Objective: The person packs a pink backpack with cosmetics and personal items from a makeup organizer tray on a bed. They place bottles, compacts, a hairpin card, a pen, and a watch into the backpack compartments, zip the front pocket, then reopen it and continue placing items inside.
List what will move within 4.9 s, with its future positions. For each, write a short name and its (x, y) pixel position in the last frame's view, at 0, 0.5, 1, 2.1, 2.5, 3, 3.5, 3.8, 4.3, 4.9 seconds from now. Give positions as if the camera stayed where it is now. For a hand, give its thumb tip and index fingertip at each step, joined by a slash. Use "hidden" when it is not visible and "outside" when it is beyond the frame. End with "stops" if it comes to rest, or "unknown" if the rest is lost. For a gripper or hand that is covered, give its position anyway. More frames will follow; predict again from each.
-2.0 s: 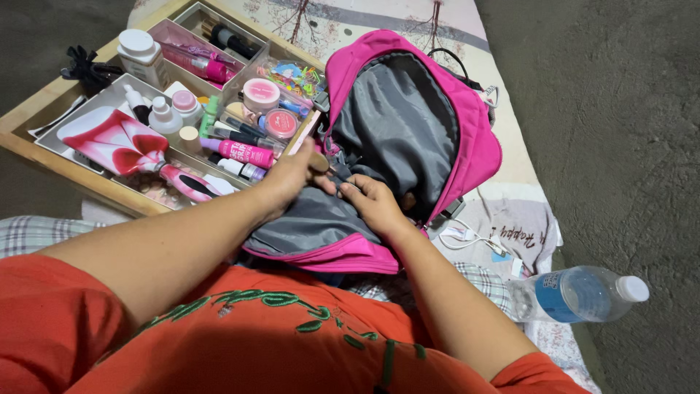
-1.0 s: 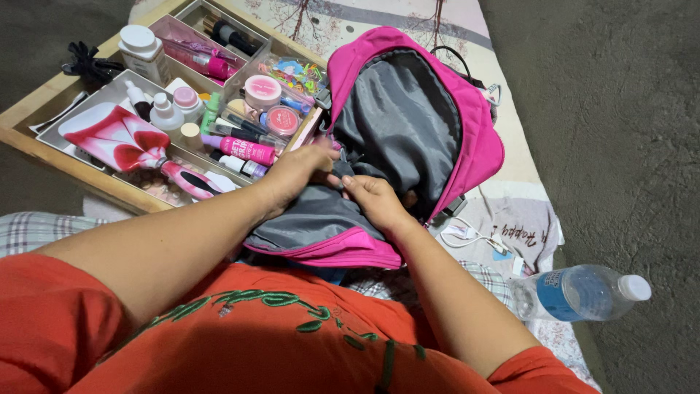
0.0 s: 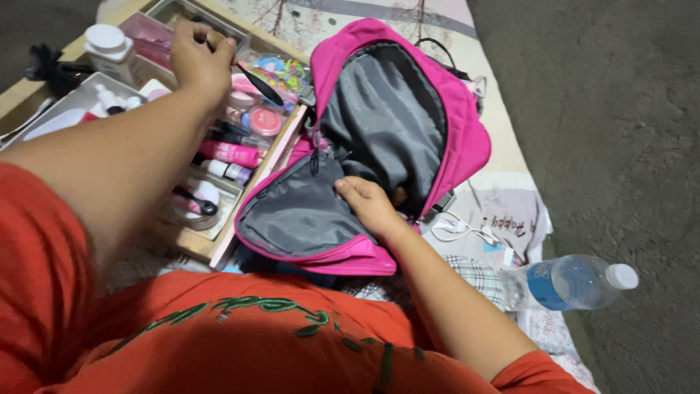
pink backpack: (366, 148) (365, 155) (365, 153) (377, 154) (369, 158) (374, 154) (369, 153) (378, 158) (373, 155) (373, 155)
slim black makeup brush: (252, 79) (263, 76) (273, 74) (275, 84) stops
black hair clips: (314, 162) (314, 162) (314, 162) hidden hidden hidden hidden hidden (309, 123) (336, 112)
left hand: (228, 38)/(206, 30) (234, 50)/(241, 61) (254, 111)/(238, 60) (343, 210)/(343, 198) (339, 218)/(333, 201) (335, 214)/(315, 169) (333, 213)/(314, 178) (325, 194)/(315, 183) (307, 137)/(310, 116) (335, 120)/(337, 109)
right hand: (339, 185)/(337, 199) (335, 188)/(337, 206) (335, 185)/(340, 204) (346, 193)/(352, 195) (340, 190)/(342, 192) (337, 177)/(329, 185) (331, 175)/(330, 176) (350, 162)/(349, 164) (369, 144)/(364, 142) (353, 144)/(350, 144)

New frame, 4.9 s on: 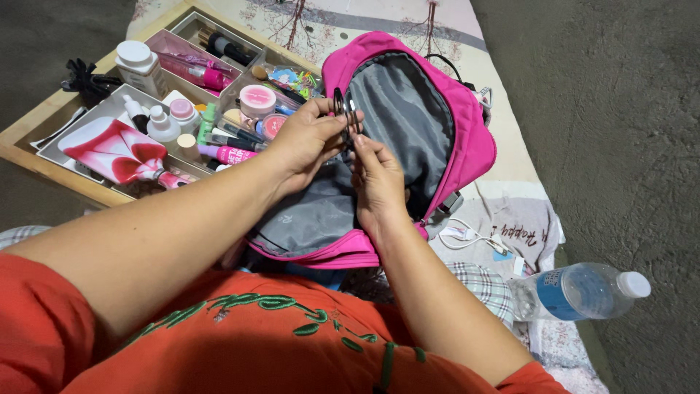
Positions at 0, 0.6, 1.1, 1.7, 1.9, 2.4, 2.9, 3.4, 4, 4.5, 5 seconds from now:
pink backpack: (383, 151) (383, 151) (383, 151) (383, 151) (383, 151) (383, 151) (378, 158) (384, 156) (396, 159) (385, 158) (382, 158)
black hair clips: (345, 112) (340, 133) (310, 83) hidden hidden hidden hidden hidden hidden hidden hidden
left hand: (344, 118)/(345, 108) (332, 124)/(332, 130) (296, 75)/(289, 76) (283, 57)/(273, 60) (272, 57)/(279, 64) (349, 123)/(358, 120) (342, 206)/(349, 201) (345, 213)/(350, 211) (350, 214)/(352, 212) (346, 184)/(342, 171) (354, 191)/(353, 192)
right hand: (361, 142)/(357, 142) (367, 149)/(365, 152) (373, 154)/(369, 155) (369, 155)/(362, 159) (368, 156)/(360, 160) (372, 166)/(365, 167) (357, 200)/(366, 203) (357, 190)/(357, 192) (339, 164)/(344, 167) (370, 147)/(364, 149) (373, 169)/(359, 168)

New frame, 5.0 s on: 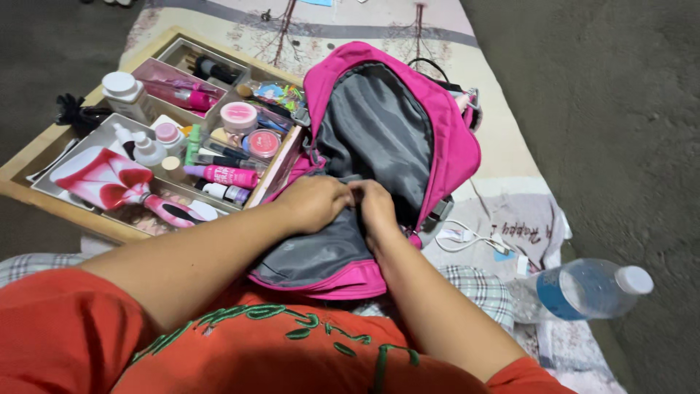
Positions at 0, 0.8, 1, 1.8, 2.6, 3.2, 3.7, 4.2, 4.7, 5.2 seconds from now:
clear pale pink pen-like case: hidden (312, 167) (304, 159) (316, 160) (258, 89) (267, 106) (265, 113) stops
left hand: (342, 204)/(342, 205) (308, 153)/(310, 157) (326, 160)/(329, 176) (296, 132)/(298, 138) (233, 70)/(240, 76) (243, 94)/(239, 86) (335, 141)/(336, 140) (341, 203)/(337, 193) (338, 219)/(332, 210) (325, 225)/(324, 223)
right hand: (361, 181)/(348, 181) (345, 180)/(345, 198) (335, 181)/(332, 190) (358, 176)/(344, 189) (353, 184)/(351, 194) (350, 185)/(348, 194) (356, 188)/(352, 195) (353, 207)/(364, 208) (346, 214)/(347, 216) (333, 218)/(334, 201)

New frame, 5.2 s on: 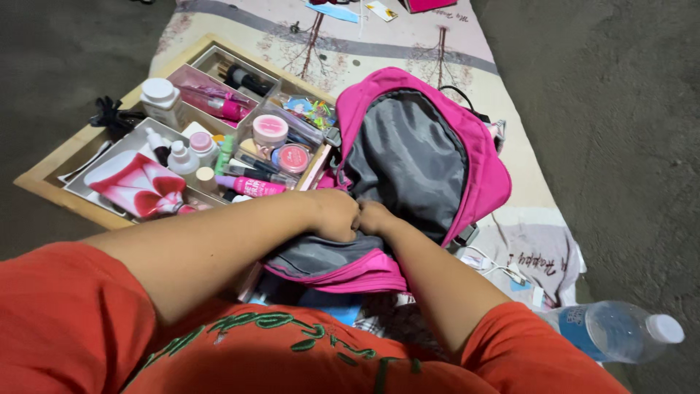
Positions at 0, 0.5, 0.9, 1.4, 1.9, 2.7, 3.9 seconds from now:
thin dark hair clip: hidden hidden hidden hidden (365, 170) (303, 116) hidden
left hand: (347, 237)/(345, 234) (348, 238)/(348, 234) (352, 242)/(348, 234) (350, 239)/(347, 232) (354, 165)/(357, 167) (297, 107)/(293, 108) (363, 214)/(366, 211)
right hand: (349, 226)/(351, 208) (355, 227)/(369, 220) (370, 209)/(363, 203) (371, 203)/(379, 199) (381, 189)/(385, 188) (385, 199)/(388, 186) (372, 223)/(376, 229)

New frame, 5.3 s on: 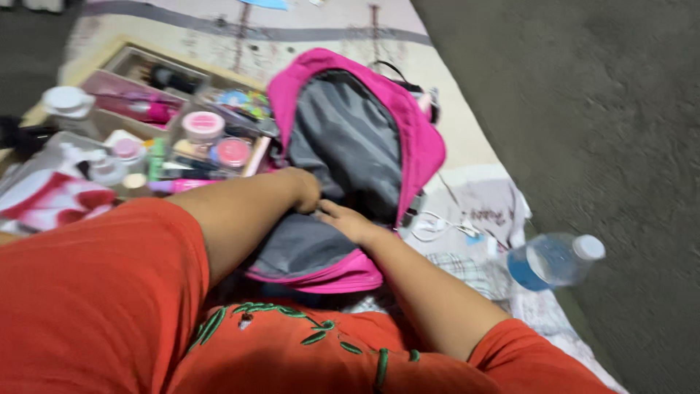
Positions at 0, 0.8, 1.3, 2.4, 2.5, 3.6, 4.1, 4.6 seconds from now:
black snap hair clip: hidden hidden (302, 165) (244, 113) (242, 112) (236, 115) (236, 115) hidden
powder brush with pale pink handle: hidden hidden hidden (326, 203) (327, 202) (338, 186) (310, 180) (248, 120)
left hand: (310, 209)/(308, 202) (309, 206)/(309, 200) (305, 142)/(306, 144) (224, 103)/(226, 100) (221, 101)/(224, 98) (312, 151)/(311, 142) (303, 155)/(296, 155) (248, 109)/(246, 127)
right hand: (317, 217)/(315, 206) (343, 217)/(334, 212) (343, 206)/(334, 196) (326, 212)/(330, 195) (326, 212)/(330, 194) (332, 191)/(336, 178) (312, 199)/(325, 198) (315, 199)/(320, 194)

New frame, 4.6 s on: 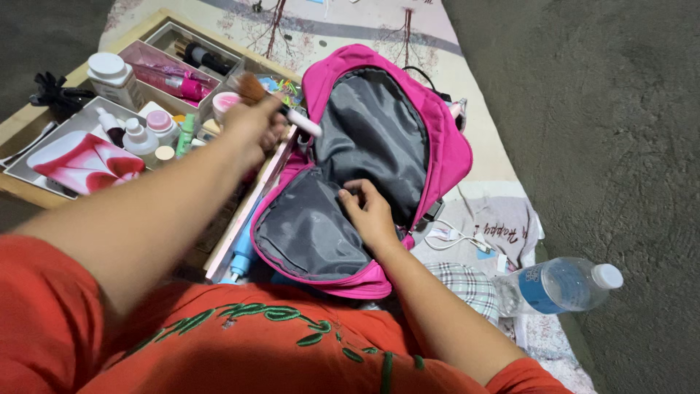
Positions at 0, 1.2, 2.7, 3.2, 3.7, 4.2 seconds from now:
pink backpack: (359, 173) (359, 173) (370, 171) (372, 164) (369, 164) (359, 170)
powder brush with pale pink handle: (280, 107) (263, 85) stops
left hand: (281, 96)/(278, 113) (257, 81)/(259, 81) (337, 199)/(332, 192) (338, 208)/(329, 194) (334, 196)/(328, 188) (259, 111)/(257, 106)
right hand: (340, 192)/(345, 188) (342, 195)/(348, 195) (348, 214)/(362, 223) (356, 218)/(362, 219) (345, 213)/(365, 217) (345, 209)/(364, 213)

